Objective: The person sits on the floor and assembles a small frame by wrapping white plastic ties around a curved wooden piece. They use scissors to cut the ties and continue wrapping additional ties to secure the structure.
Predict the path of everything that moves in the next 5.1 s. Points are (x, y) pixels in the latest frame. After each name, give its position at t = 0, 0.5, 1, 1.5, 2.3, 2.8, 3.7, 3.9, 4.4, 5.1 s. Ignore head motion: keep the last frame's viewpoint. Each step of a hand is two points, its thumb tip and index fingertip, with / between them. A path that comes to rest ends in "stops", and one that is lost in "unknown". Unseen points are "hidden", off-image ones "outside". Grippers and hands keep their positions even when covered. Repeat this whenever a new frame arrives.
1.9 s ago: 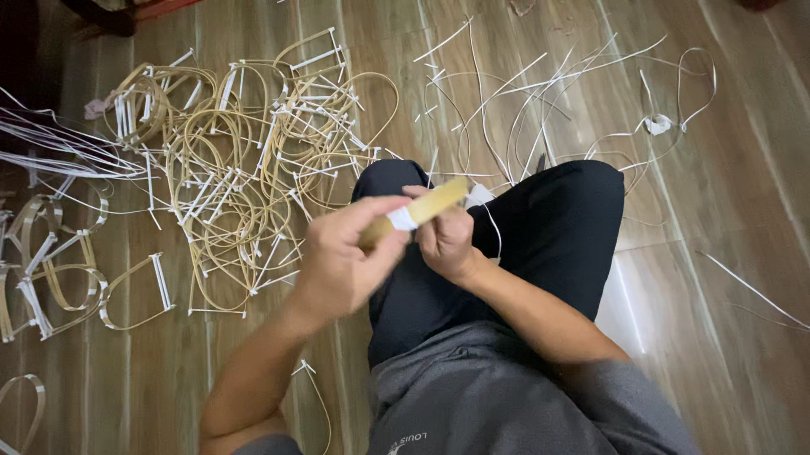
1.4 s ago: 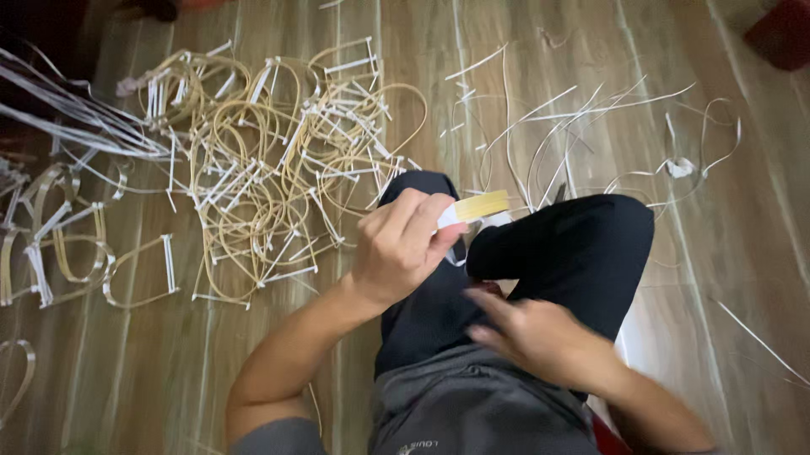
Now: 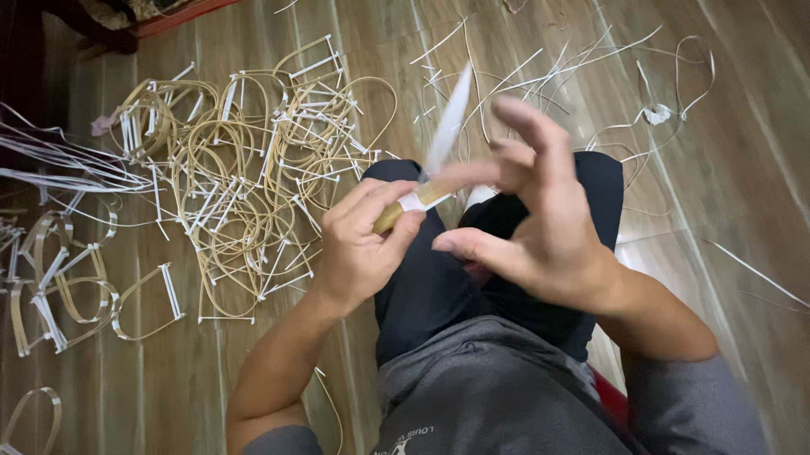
curved wooden frame with white crossbars: (415, 201) (405, 186) (427, 213) (439, 217) (411, 203) (399, 196) (383, 146) (393, 137) (433, 231) (382, 231)
long white plastic tie: (449, 124) (450, 204) (439, 239) (406, 281) (420, 198) (424, 188) (547, 251) (537, 181) (439, 256) (398, 153)
left hand: (416, 214)/(411, 186) (401, 203)/(399, 178) (404, 226)/(395, 242) (409, 226)/(408, 241) (383, 222)/(384, 203) (383, 218)/(372, 197) (364, 173)/(348, 156) (373, 167)/(357, 150) (418, 238)/(406, 227) (399, 230)/(374, 213)
right hand: (439, 244)/(488, 118) (430, 250)/(449, 189) (424, 265)/(430, 233) (398, 330)/(384, 319) (386, 229)/(386, 219) (384, 225)/(380, 212) (628, 288)/(631, 194) (648, 217)/(662, 142) (381, 221)/(369, 204) (414, 238)/(398, 192)

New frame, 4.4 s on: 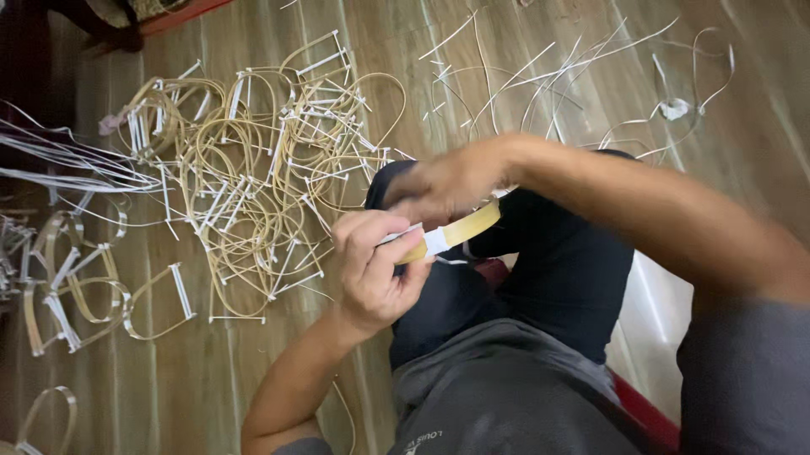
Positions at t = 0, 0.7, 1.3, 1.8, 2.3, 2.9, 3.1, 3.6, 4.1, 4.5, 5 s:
curved wooden frame with white crossbars: (443, 236) (391, 236) (401, 182) (419, 211) (350, 190) (451, 236) (462, 229) (441, 242) (437, 248) (441, 221) (437, 221)
long white plastic tie: (449, 262) (408, 159) (525, 141) (453, 234) (435, 194) (726, 321) (674, 291) (755, 280) (664, 337) (665, 357) (563, 359)
left hand: (428, 243)/(416, 233) (409, 235)/(384, 218) (379, 197)/(366, 181) (409, 220)/(397, 206) (332, 207)/(315, 197) (429, 248)/(422, 231) (448, 237)/(443, 216) (446, 246)/(438, 226) (447, 250)/(436, 231) (422, 235)/(412, 213) (419, 236)/(408, 222)
right hand: (390, 226)/(378, 209) (424, 244)/(409, 198) (590, 130)/(616, 65) (475, 247)/(470, 178) (549, 193)/(526, 145) (587, 69)/(613, 36) (492, 165)/(506, 120) (459, 206)/(465, 139) (450, 222)/(447, 200) (473, 232)/(479, 218) (463, 247)/(469, 243)

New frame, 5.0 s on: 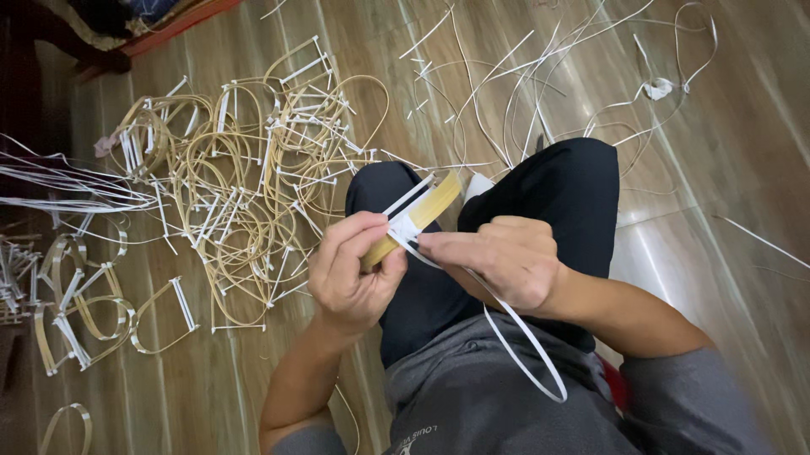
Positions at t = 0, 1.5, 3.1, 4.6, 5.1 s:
curved wooden frame with white crossbars: (411, 221) (412, 216) (418, 293) stops
long white plastic tie: (538, 354) (505, 331) (425, 248) (424, 234) (413, 239)
left hand: (395, 237)/(380, 225) (401, 232)/(385, 218) (406, 305)/(398, 285) (418, 292)/(413, 272) (423, 291)/(417, 276)
right hand: (437, 246)/(438, 243) (423, 247)/(434, 239) (495, 139)/(500, 112) (436, 308)/(424, 264) (442, 251)/(430, 220)

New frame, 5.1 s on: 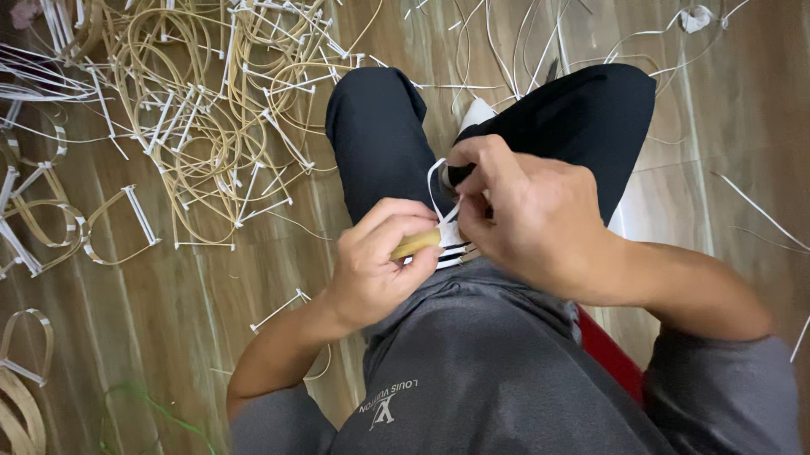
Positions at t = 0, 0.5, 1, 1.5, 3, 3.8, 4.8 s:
curved wooden frame with white crossbars: (433, 239) (424, 242) (430, 237) (432, 248) (449, 257) (442, 247) (438, 238)
long white plastic tie: (433, 183) (429, 187) (432, 192) (436, 198) (472, 153) (509, 192) (500, 222)
left hand: (436, 243)/(430, 226) (427, 243)/(424, 221) (426, 245)/(423, 226) (424, 252)/(424, 233) (426, 268)/(439, 258) (418, 256)/(435, 239) (442, 255)/(435, 228)
right hand: (466, 199)/(459, 161) (464, 261)/(440, 211) (455, 240)/(441, 209) (469, 266)/(464, 249) (484, 109)/(531, 39) (468, 266)/(473, 254) (462, 269)/(462, 270)

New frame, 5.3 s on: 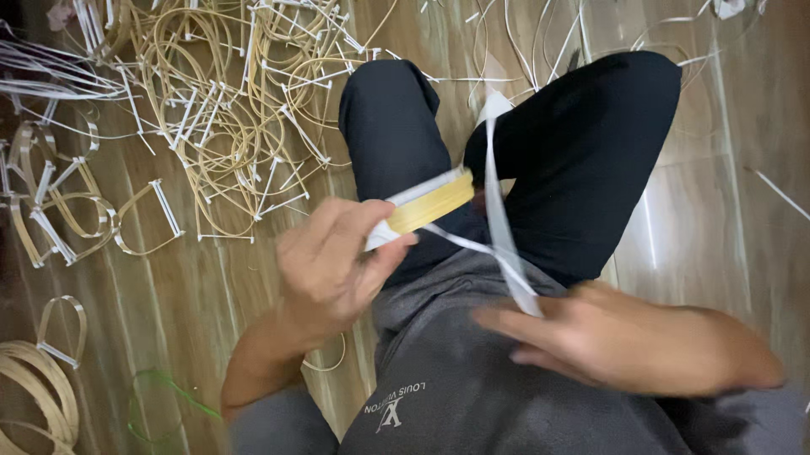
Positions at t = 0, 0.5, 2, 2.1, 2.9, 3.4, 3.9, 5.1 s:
curved wooden frame with white crossbars: (415, 212) (424, 233) (416, 215) (411, 192) (444, 237) (443, 252) (440, 228) (423, 255)
long white plastic tie: (506, 253) (424, 209) (497, 277) (515, 266) (395, 62) (317, 38) (210, 322) (275, 354)
left hand: (414, 236)/(393, 209) (433, 241)/(413, 216) (385, 248)/(381, 243) (292, 246)/(301, 234) (359, 189)/(350, 184) (418, 201)/(403, 188) (413, 237)/(410, 238) (403, 292)/(405, 277)
right hand: (536, 357)/(494, 311) (447, 174)/(435, 116) (432, 221)/(427, 183) (430, 204)/(429, 166) (452, 180)/(453, 160) (434, 202)/(431, 180) (435, 232)/(436, 207) (427, 266)/(426, 246)

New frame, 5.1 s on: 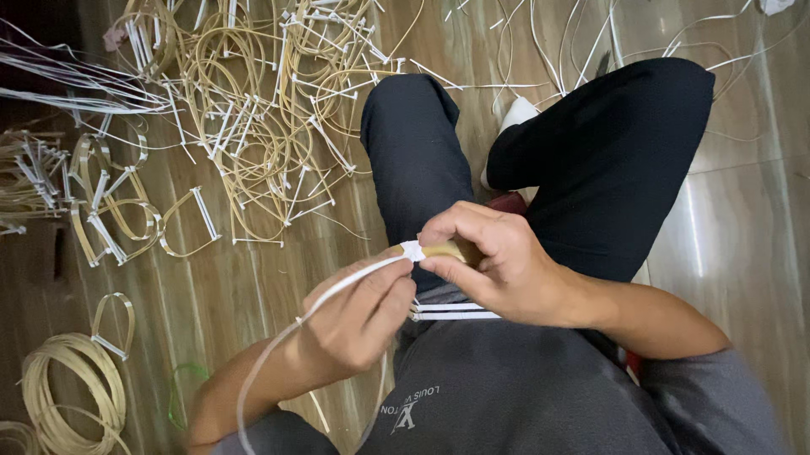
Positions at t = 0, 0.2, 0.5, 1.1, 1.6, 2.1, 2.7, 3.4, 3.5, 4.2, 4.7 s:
curved wooden frame with white crossbars: (424, 254) (421, 264) (418, 267) (413, 270) (412, 277) (414, 269) (420, 270) (419, 275) (417, 279) (419, 278) (411, 275)
long white plastic tie: (272, 348) (266, 355) (226, 353) (252, 371) (266, 369) (239, 358) (230, 355) (268, 370) (270, 371) (233, 364) (278, 368)
left hand: (402, 291)/(403, 276) (405, 297)/(403, 283) (398, 305)/(396, 291) (401, 306)/(398, 294) (401, 308)/(396, 299) (387, 327)/(387, 314) (394, 303)/(392, 292) (399, 310)/(402, 295) (401, 309)/(403, 292) (396, 313)/(397, 297) (401, 313)/(401, 298)
right hand: (427, 265)/(427, 245) (423, 275)/(418, 252) (420, 281)/(417, 260) (420, 283)/(414, 263) (413, 292)/(403, 269) (422, 278)/(417, 258) (425, 281)/(422, 262) (425, 288)/(420, 271) (424, 290)/(417, 273) stops

